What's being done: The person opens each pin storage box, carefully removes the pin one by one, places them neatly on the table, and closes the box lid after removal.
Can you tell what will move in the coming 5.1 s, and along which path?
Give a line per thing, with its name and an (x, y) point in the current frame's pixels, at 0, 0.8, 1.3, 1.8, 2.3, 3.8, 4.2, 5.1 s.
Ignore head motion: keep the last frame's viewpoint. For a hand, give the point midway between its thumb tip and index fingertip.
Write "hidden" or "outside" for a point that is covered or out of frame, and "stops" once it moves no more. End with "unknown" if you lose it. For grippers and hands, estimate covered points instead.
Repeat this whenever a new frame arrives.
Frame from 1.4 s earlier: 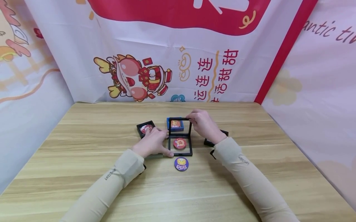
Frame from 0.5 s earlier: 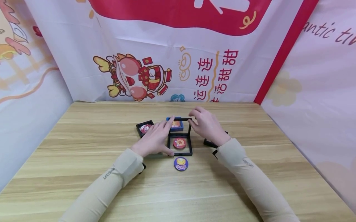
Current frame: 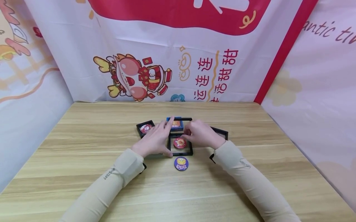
red round pin with orange cartoon: (180, 143) (181, 143) (181, 143) (186, 142) (193, 150) (196, 160) stops
right hand: (181, 136) (177, 145) (178, 145) (182, 143) (190, 152) (192, 128) (183, 119) (184, 121)

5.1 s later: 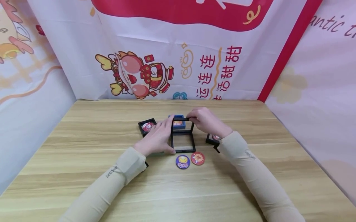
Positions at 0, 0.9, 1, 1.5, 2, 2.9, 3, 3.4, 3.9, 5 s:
left hand: (173, 132) (172, 138) (173, 140) (172, 138) (174, 137) (173, 140) stops
right hand: (185, 119) (186, 130) (187, 133) (186, 141) (185, 146) stops

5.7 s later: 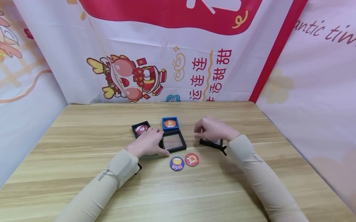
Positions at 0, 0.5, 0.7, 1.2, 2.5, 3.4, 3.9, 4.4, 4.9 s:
black square hinged display box: (212, 139) (212, 138) (212, 137) (203, 139) (200, 140) stops
dark round panda pin: (212, 136) (211, 137) (211, 136) (203, 139) hidden hidden hidden hidden hidden
left hand: (164, 143) (164, 143) (166, 141) (177, 139) (191, 146) (188, 143) (188, 144) stops
right hand: (192, 136) (201, 135) (206, 136) (198, 136) (198, 146) (192, 145) (193, 146) stops

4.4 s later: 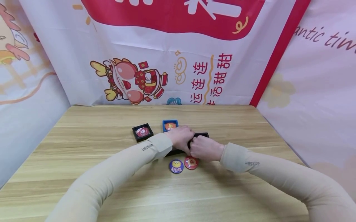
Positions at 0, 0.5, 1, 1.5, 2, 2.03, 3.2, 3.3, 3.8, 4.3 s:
left hand: (189, 147) (189, 148) (188, 148) (188, 148) (188, 147) (189, 147) (189, 136) (189, 136) (189, 143) (188, 145)
right hand: (193, 150) (194, 150) (194, 150) (196, 147) (197, 148) (197, 148) (204, 133) (204, 132) (204, 127) (201, 124)

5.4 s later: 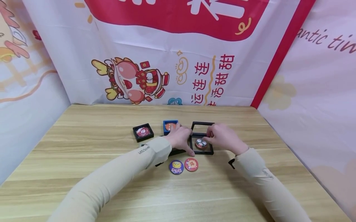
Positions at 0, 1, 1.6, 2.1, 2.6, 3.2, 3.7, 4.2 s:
dark round panda pin: (201, 143) (202, 143) (204, 145) (206, 150) (205, 163) stops
right hand: (203, 139) (200, 146) (202, 146) (202, 152) (201, 165) (204, 159) (206, 121) (208, 128)

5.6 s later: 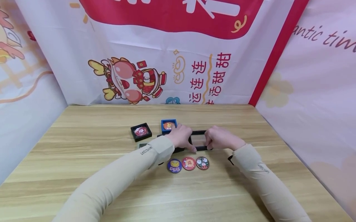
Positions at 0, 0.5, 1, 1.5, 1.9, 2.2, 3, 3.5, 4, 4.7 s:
black square hinged display box: (200, 141) (198, 140) (198, 140) (197, 140) (197, 139) (196, 139) (192, 138) stops
left hand: (190, 145) (184, 129) (148, 118) (135, 126) (133, 131) (134, 132) stops
right hand: (205, 147) (204, 147) (203, 148) (202, 145) (199, 144) (199, 144) (175, 132) (151, 128) (140, 135) (138, 136)

